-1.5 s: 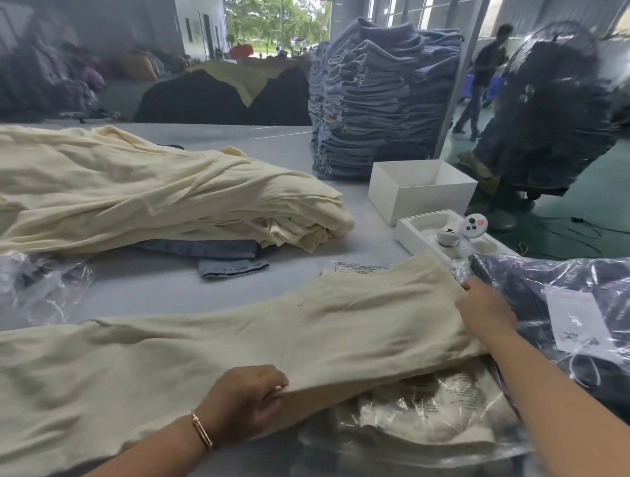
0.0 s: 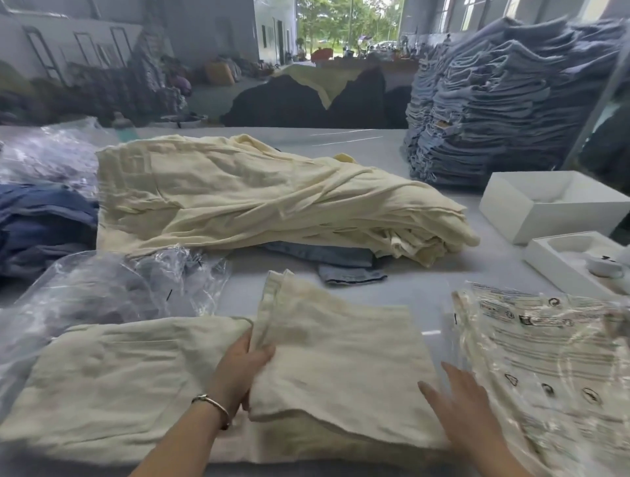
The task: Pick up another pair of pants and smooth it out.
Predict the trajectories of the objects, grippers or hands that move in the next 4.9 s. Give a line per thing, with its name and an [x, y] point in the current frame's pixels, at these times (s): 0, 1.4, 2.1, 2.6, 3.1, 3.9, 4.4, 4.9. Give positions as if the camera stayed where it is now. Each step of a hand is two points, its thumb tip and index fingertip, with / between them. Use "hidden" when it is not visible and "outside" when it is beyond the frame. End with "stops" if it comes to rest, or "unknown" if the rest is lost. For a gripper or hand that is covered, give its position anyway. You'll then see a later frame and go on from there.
cream pants: [271, 379] hidden hidden [264, 395] [344, 403] [339, 393] [326, 392] [329, 393]

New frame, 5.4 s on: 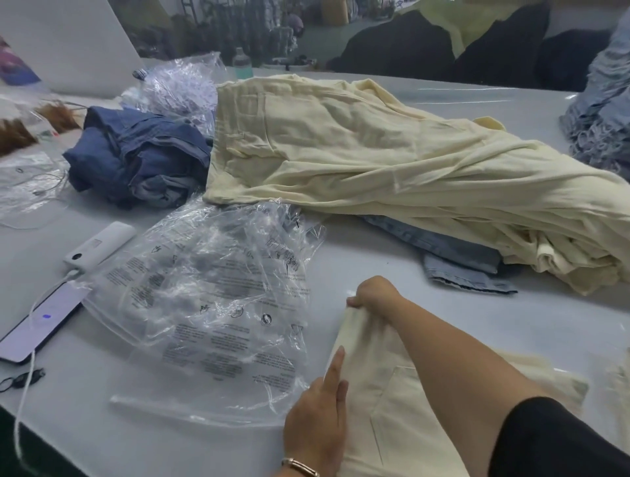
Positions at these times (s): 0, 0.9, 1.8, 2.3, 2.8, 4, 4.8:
cream pants: [418, 413] [452, 439] [463, 472] [463, 474] [461, 466] [459, 460] [446, 443]
left hand: [343, 376]/[332, 341] [365, 443]/[363, 401] outside outside [304, 455]/[313, 448] [298, 465]/[301, 443] [367, 457]/[353, 404]
right hand: [348, 294]/[359, 305] outside/[431, 453] outside outside outside outside/[587, 476] [447, 413]/[452, 358]

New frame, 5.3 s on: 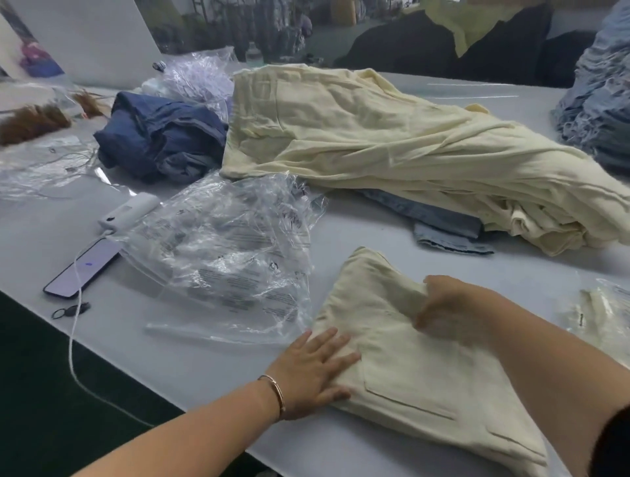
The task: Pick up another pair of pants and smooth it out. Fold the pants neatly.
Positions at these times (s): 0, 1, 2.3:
cream pants: [418, 364] [401, 355] [434, 304]
clear plastic bag: [236, 266] [239, 257] [273, 295]
left hand: [350, 385]/[360, 344] [219, 334]/[212, 328] [297, 316]/[292, 303]
right hand: [413, 325]/[420, 297] [433, 399]/[419, 353] [427, 317]/[441, 296]

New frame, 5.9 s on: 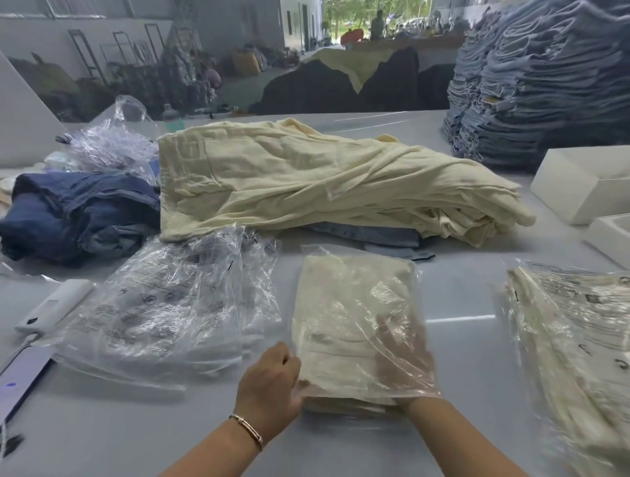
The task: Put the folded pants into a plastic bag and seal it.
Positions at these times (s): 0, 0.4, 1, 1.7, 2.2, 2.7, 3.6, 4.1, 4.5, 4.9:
cream pants: hidden [353, 330] [362, 341] [379, 345] [375, 353] [337, 337] [345, 333] [339, 335] [332, 337] [333, 339]
clear plastic bag: [359, 325] [360, 334] [359, 348] [376, 355] [368, 359] [333, 348] [345, 342] [340, 344] [333, 346] [334, 348]
left hand: [300, 413]/[291, 392] [301, 389]/[295, 393] [267, 407]/[261, 410] [270, 411]/[291, 408] [269, 418]/[270, 426] [305, 416]/[317, 422] [257, 399]/[255, 401] [249, 419]/[250, 429] [239, 424]/[240, 430] [245, 428]/[243, 436]

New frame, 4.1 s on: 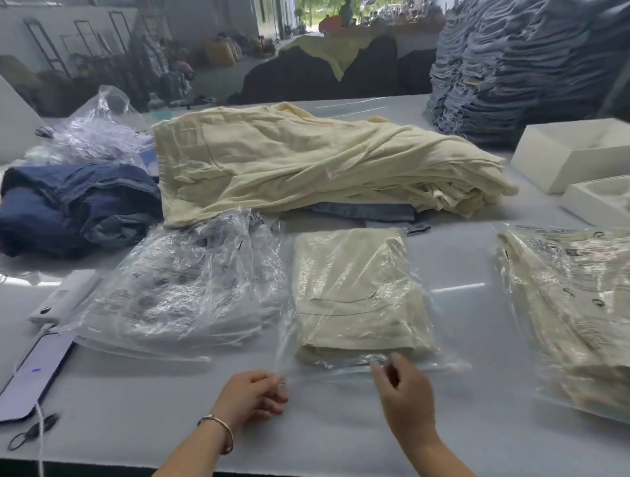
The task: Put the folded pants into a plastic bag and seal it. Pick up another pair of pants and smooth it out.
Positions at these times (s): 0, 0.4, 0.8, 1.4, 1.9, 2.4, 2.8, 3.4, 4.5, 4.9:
cream pants: [356, 295] [350, 298] [352, 299] [352, 298] [352, 303] [357, 302] [360, 302] [424, 263] [623, 241] hidden
clear plastic bag: [358, 303] [351, 305] [353, 307] [353, 304] [354, 310] [357, 312] [360, 309] [424, 269] [623, 241] hidden
left hand: [279, 377]/[281, 386] [270, 383]/[273, 386] [277, 385]/[276, 390] [273, 375]/[271, 384] [272, 386]/[268, 394] [276, 377]/[267, 394] [266, 375]/[266, 384] [396, 250]/[400, 259] [454, 261]/[456, 264] [273, 152]/[274, 150]
right hand: [375, 368]/[390, 385] [272, 383]/[270, 390] [280, 386]/[276, 396] [309, 375]/[308, 381] [383, 384]/[383, 390] [422, 373]/[418, 378] [475, 357]/[479, 368] [475, 273]/[465, 261] [526, 239]/[529, 218] [354, 210]/[351, 184]

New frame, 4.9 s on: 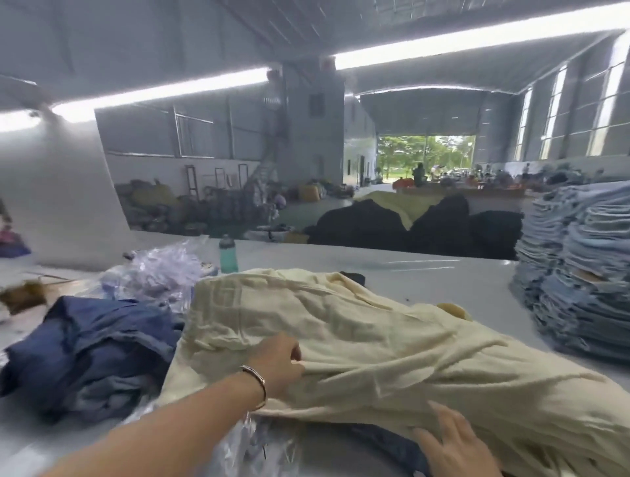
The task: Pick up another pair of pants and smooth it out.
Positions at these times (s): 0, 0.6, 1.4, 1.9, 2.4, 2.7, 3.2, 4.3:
cream pants: [379, 354] [352, 345] [356, 308] [365, 371] [381, 476] outside outside outside
left hand: [300, 362]/[302, 359] [308, 300]/[304, 288] [309, 289]/[303, 284] unknown
right hand: outside/[409, 464] [370, 343]/[366, 323] [435, 221]/[412, 218] unknown

